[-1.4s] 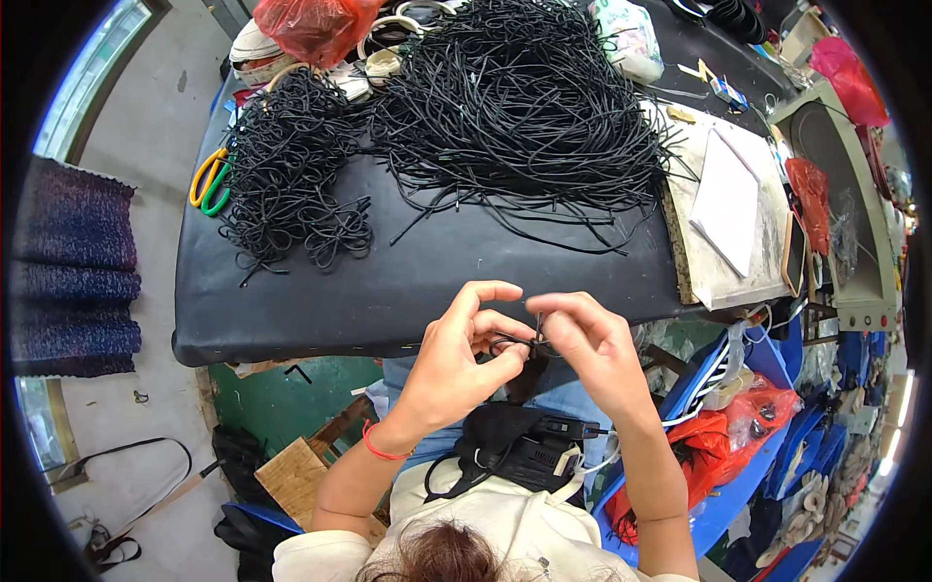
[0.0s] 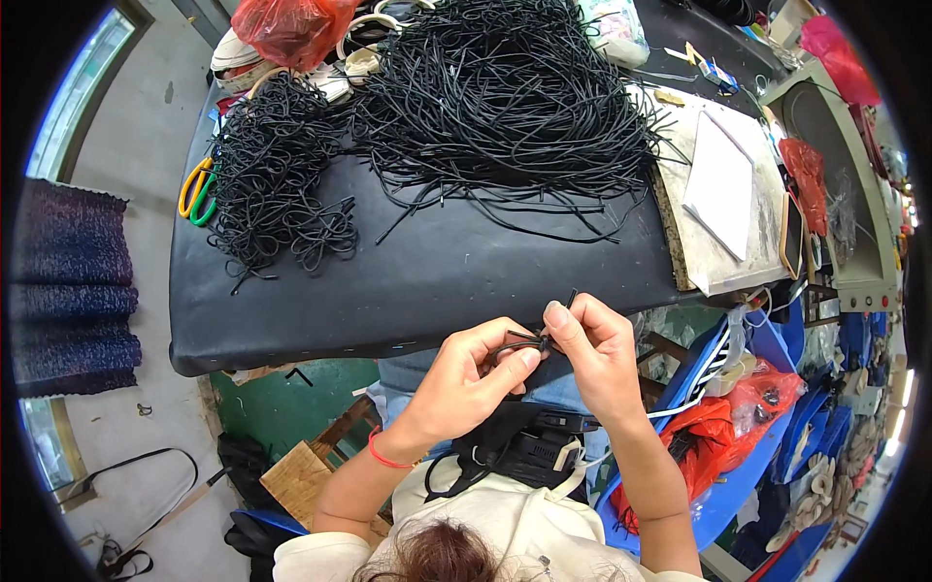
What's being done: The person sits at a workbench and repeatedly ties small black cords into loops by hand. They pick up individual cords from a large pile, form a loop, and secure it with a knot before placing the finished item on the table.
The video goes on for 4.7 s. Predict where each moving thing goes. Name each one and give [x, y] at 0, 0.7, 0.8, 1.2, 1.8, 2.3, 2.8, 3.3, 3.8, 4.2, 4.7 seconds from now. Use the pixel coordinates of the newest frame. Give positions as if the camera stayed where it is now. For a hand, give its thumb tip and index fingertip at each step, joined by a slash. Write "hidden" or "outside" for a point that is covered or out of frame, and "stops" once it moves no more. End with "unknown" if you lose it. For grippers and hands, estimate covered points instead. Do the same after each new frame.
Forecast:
black cord: [540, 340] [531, 314] [526, 321] [526, 328] [530, 318] [533, 332] [542, 320] [543, 321] [543, 321] [548, 333] [531, 309]
left hand: [536, 356]/[542, 355] [516, 334]/[524, 326] [521, 337]/[529, 329] [516, 335]/[521, 335] [530, 325]/[550, 321] [530, 334]/[551, 337] [522, 319]/[531, 306] [518, 325]/[521, 323] [538, 330]/[539, 329] [545, 342]/[550, 334] [492, 288]/[525, 296]
right hand: [551, 310]/[558, 342] [551, 319]/[546, 315] [550, 327]/[546, 317] [542, 342]/[533, 326] [561, 311]/[555, 286] [554, 284]/[539, 311] [572, 312]/[560, 303] [544, 327]/[545, 313] [560, 309]/[548, 314] [558, 312]/[559, 325] [596, 282]/[543, 296]

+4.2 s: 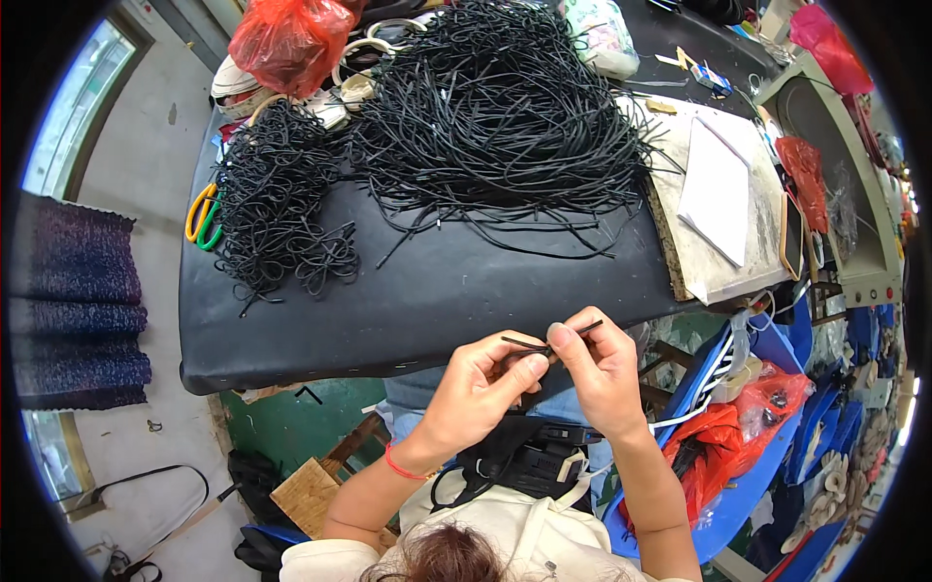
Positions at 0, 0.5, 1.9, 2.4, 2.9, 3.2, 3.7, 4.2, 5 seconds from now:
black cord: [543, 349] [527, 327] [523, 343] [521, 321] [518, 324] [318, 269] hidden hidden hidden
black cord: [542, 253] [542, 253] [542, 253] [542, 253] [542, 253] [537, 250] [509, 298] [523, 307] [477, 296]
left hand: [540, 359]/[546, 350] [487, 308]/[521, 314] [517, 342]/[529, 345] [510, 332]/[513, 320] [507, 332]/[509, 327] [331, 261]/[323, 256] [476, 311]/[491, 291] [494, 340]/[506, 331] [468, 302]/[487, 302]
right hand: [552, 329]/[554, 341] [590, 297]/[539, 313] [536, 304]/[516, 317] [539, 335]/[536, 316] [534, 342]/[523, 328] [524, 267]/[532, 251] [528, 298]/[535, 287] [565, 288]/[567, 273] [536, 321]/[534, 303]

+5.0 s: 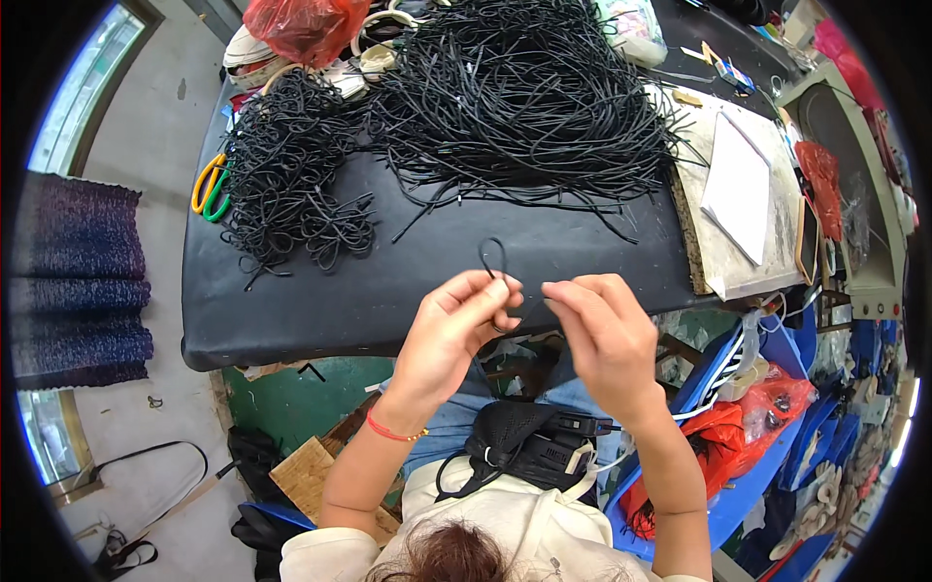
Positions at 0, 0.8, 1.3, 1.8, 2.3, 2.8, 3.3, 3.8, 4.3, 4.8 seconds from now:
black cord: [498, 276] [532, 309] [537, 291] [533, 297] [526, 331] [538, 336] [541, 335] [548, 314] [539, 307] [521, 304]
left hand: [490, 282]/[509, 283] [513, 321]/[526, 306] [524, 303]/[536, 285] [527, 310]/[521, 288] [526, 343]/[517, 309] [533, 350]/[534, 341] [538, 346]/[544, 350] [537, 323]/[543, 324] [530, 313]/[534, 315] [529, 297]/[547, 297]
right hand: [559, 306]/[559, 287] [567, 318]/[559, 298] [555, 335]/[538, 317] [544, 311]/[553, 310] [537, 317]/[536, 310] [547, 317]/[540, 320] [553, 309]/[559, 328] [563, 294]/[558, 303] [554, 323]/[544, 312] [593, 307]/[595, 287]

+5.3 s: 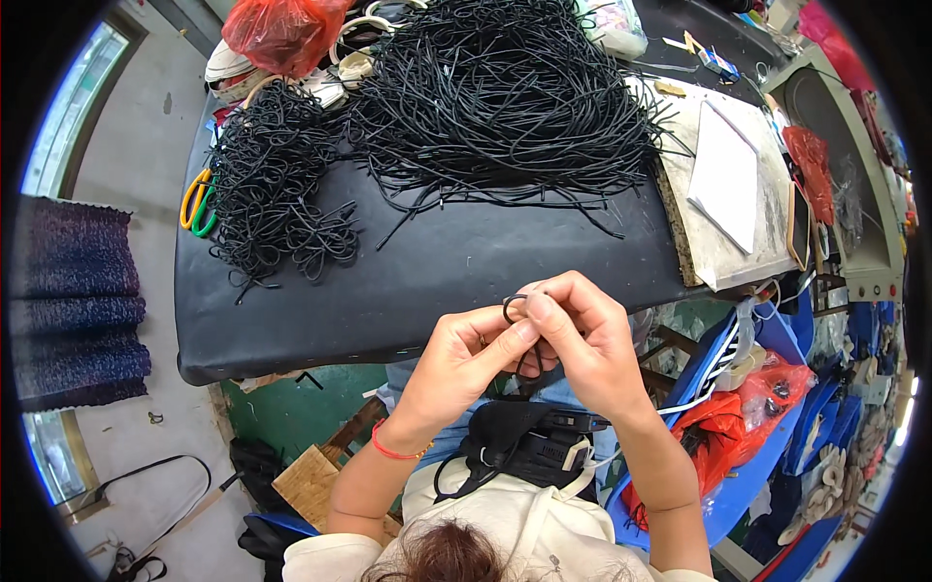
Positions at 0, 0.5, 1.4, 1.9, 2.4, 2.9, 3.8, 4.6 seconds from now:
black cord: [527, 327] [536, 339] [537, 311] [531, 300] [533, 305] [530, 309] hidden hidden
black cord: hidden hidden hidden hidden hidden hidden [482, 182] [550, 248]
left hand: [529, 324]/[550, 328] [530, 332]/[555, 326] [524, 317]/[528, 306] [513, 312]/[520, 297] [527, 319]/[531, 309] [527, 320]/[533, 316] [317, 226]/[287, 197] [507, 300]/[516, 297]
right hand: [540, 297]/[530, 308] [568, 278]/[545, 315] [557, 307]/[551, 299] [551, 300]/[539, 293] [550, 293]/[542, 299] [549, 299]/[541, 305] [495, 198]/[496, 193] [605, 242]/[613, 230]

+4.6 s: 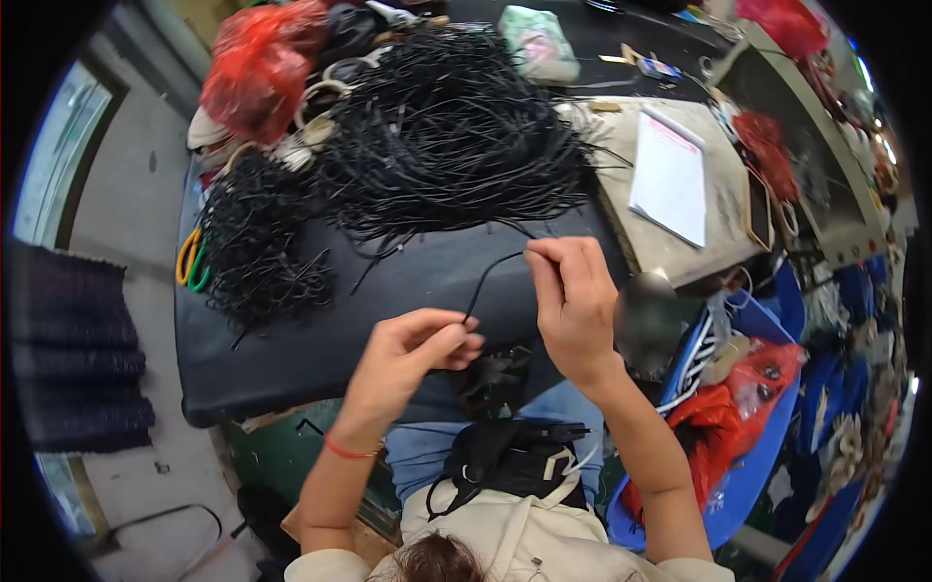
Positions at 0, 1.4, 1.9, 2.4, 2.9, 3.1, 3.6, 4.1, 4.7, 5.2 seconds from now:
black cord: [485, 276] [477, 312] [469, 325] [463, 334] [497, 353] [490, 348] [485, 357] [497, 350] [486, 340] [504, 340]
left hand: [455, 327]/[466, 324] [464, 340]/[477, 327] [459, 328]/[464, 309] [466, 345]/[444, 311] [486, 361]/[486, 341] [481, 359]/[482, 347] [492, 362]/[497, 373] [489, 365]/[502, 357] [487, 350]/[494, 347] [493, 350]/[500, 350]
right hand: [533, 263]/[535, 251] [503, 316]/[493, 305] [484, 345]/[477, 339] [475, 335]/[482, 310] [488, 308]/[489, 315] [497, 305]/[499, 318] [490, 325]/[498, 350] [498, 306]/[507, 341] [498, 322]/[498, 341] [515, 302]/[518, 332]

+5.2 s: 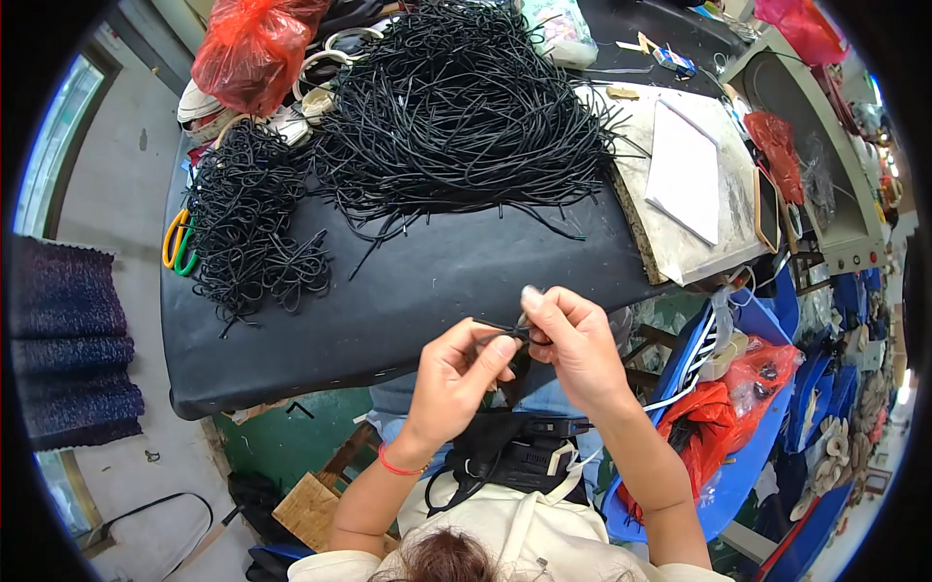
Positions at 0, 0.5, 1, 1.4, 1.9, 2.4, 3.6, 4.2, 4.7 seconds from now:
black cord: [520, 332] [484, 312] [518, 354] [494, 313] [502, 323] [510, 325] hidden hidden hidden
black cord: hidden hidden hidden hidden hidden hidden [506, 302] [461, 285] [469, 301]
left hand: [507, 342]/[514, 342] [482, 311]/[499, 301] [517, 348]/[527, 352] [485, 316]/[495, 304] [497, 333]/[500, 322] [497, 331]/[505, 317] [488, 316]/[497, 314] [463, 303]/[475, 293] [456, 312]/[468, 307]
right hand: [534, 292]/[535, 324] [522, 335]/[520, 340] [524, 298]/[501, 328] [546, 295]/[530, 287] [524, 336]/[516, 326] [524, 306]/[513, 312] [534, 301]/[527, 281] [491, 304]/[484, 291] [506, 310]/[504, 298]

